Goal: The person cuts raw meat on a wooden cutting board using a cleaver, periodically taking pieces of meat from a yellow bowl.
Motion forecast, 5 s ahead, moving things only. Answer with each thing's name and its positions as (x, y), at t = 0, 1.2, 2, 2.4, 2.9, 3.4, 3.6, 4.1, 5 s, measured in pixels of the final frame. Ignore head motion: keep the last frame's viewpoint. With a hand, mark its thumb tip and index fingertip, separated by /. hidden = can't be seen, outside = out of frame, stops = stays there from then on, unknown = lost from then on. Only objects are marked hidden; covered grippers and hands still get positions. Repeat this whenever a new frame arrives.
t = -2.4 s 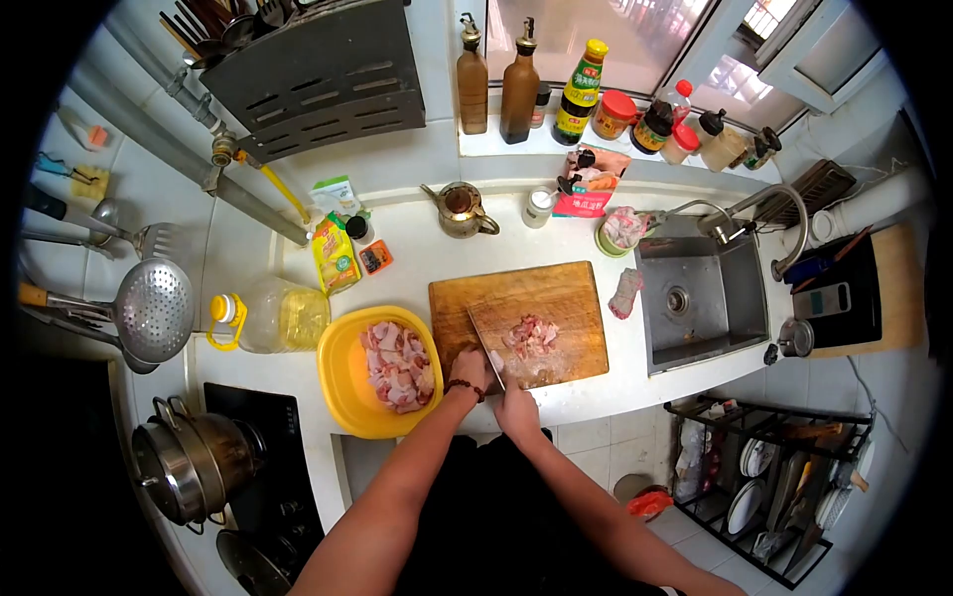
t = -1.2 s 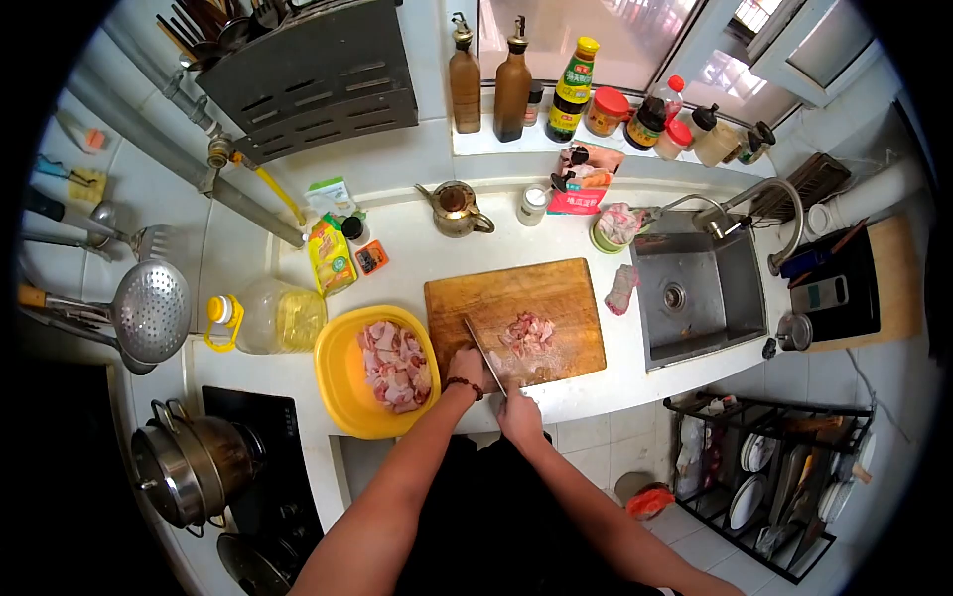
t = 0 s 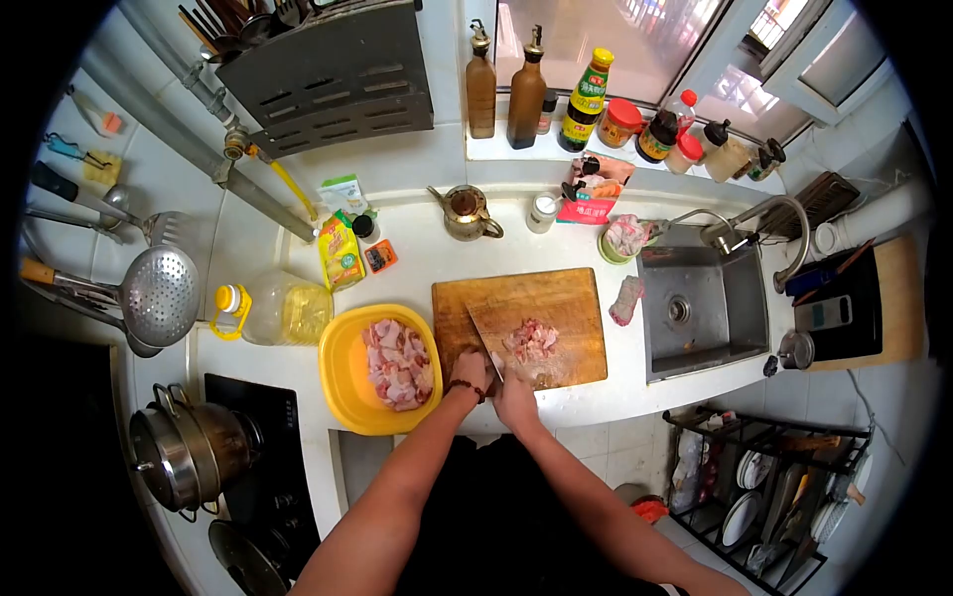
steel cleaver with black handle: (484, 344) (489, 352) (530, 336) (545, 342) (545, 334) (510, 326) (495, 316) (488, 310) (481, 317)
small piece of raw meat: hidden hidden hidden (496, 344) (488, 328) (482, 327) (482, 328) (480, 328) (476, 337)
left hand: (490, 368)/(483, 365) (486, 367)/(481, 365) (498, 363)/(498, 341) (500, 347)/(494, 344) (487, 339)/(483, 329) (475, 332)/(474, 325) stops
right hand: (503, 384)/(506, 370) (510, 394)/(510, 377) (539, 377)/(540, 371) (552, 386)/(553, 384) (550, 377)/(551, 375) (521, 369)/(524, 371) (506, 359)/(509, 353) (504, 352)/(504, 344) (499, 352)/(498, 340)

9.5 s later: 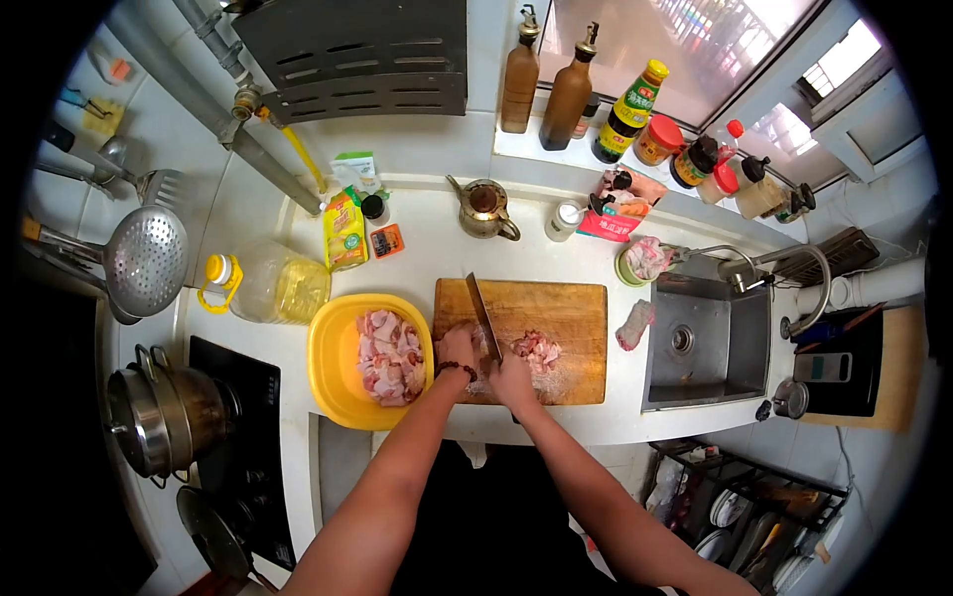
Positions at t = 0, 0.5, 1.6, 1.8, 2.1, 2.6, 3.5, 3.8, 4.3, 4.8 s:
steel cleaver with black handle: (484, 319) (485, 324) (578, 366) (585, 375) (594, 383) (585, 378) (576, 377) (574, 378) (566, 361) (501, 325)
small piece of raw meat: (476, 338) (476, 339) (487, 335) (487, 328) (519, 330) hidden hidden hidden hidden hidden
left hand: (475, 336)/(471, 334) (474, 335)/(467, 336) (485, 337)/(486, 317) (487, 330)/(485, 325) (525, 330)/(520, 328) (515, 372)/(518, 361) (508, 357)/(509, 352) (503, 363)/(500, 360) (487, 338)/(491, 328) (476, 342)/(473, 335)
right hand: (495, 362)/(497, 355) (501, 367)/(503, 359) (571, 407)/(573, 417) (579, 416)/(581, 428) (585, 426)/(582, 434) (580, 420)/(582, 431) (571, 421)/(572, 428) (568, 422)/(567, 425) (564, 404)/(565, 415) (501, 369)/(503, 372)

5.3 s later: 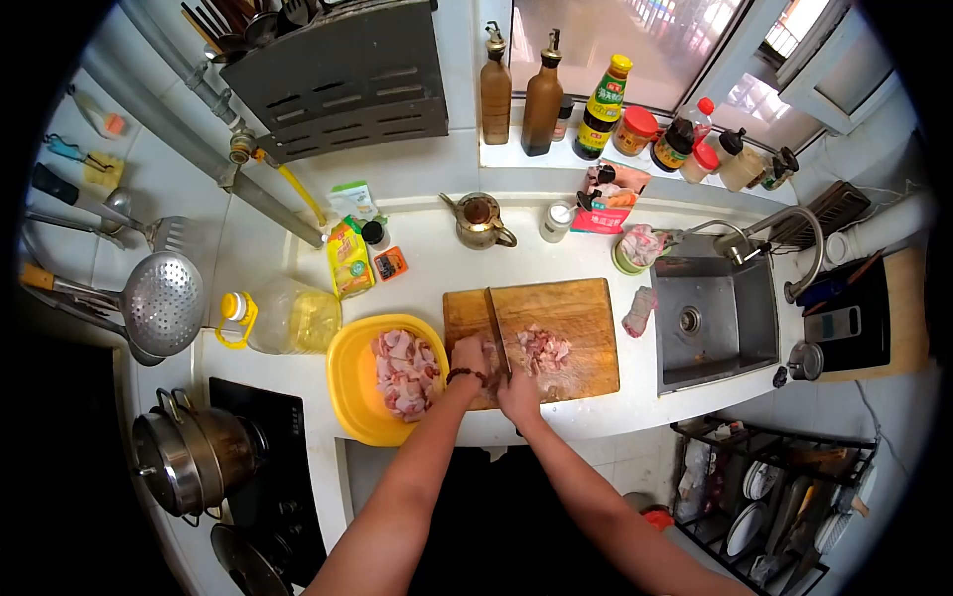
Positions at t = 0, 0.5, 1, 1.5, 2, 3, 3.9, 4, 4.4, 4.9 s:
steel cleaver with black handle: (497, 334) (492, 319) (490, 322) (493, 329) (485, 311) (598, 344) (599, 357) stops
pile of chopped raw meat: (543, 349) (543, 349) (543, 349) (543, 349) (543, 349) (549, 348) (566, 354) stops
left hand: (488, 348)/(483, 343) (483, 350)/(483, 346) (485, 351)/(483, 348) (486, 356)/(484, 350) (487, 352)/(484, 347) (546, 370)/(541, 356) (542, 371)/(532, 354) (541, 383)/(528, 366) (525, 367)/(524, 364) (515, 360)/(515, 355)
right hand: (503, 373)/(505, 366) (500, 363)/(501, 356) (498, 364)/(503, 353) (502, 367)/(504, 359) (502, 353)/(503, 347) (594, 384)/(593, 387) (599, 399)/(599, 396) stops

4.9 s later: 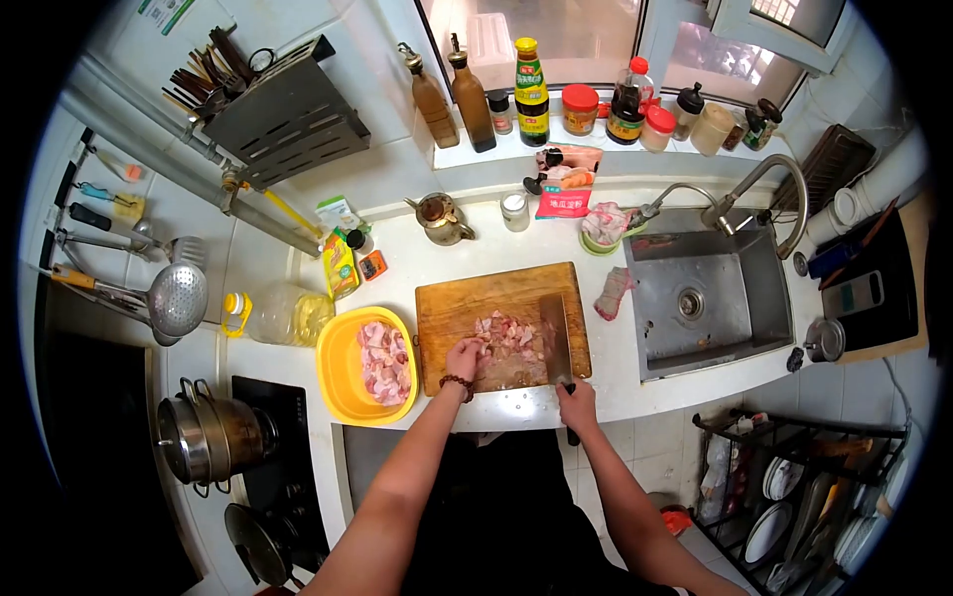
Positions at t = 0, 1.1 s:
left hand: (479, 346)/(480, 341) (520, 333)/(522, 322)

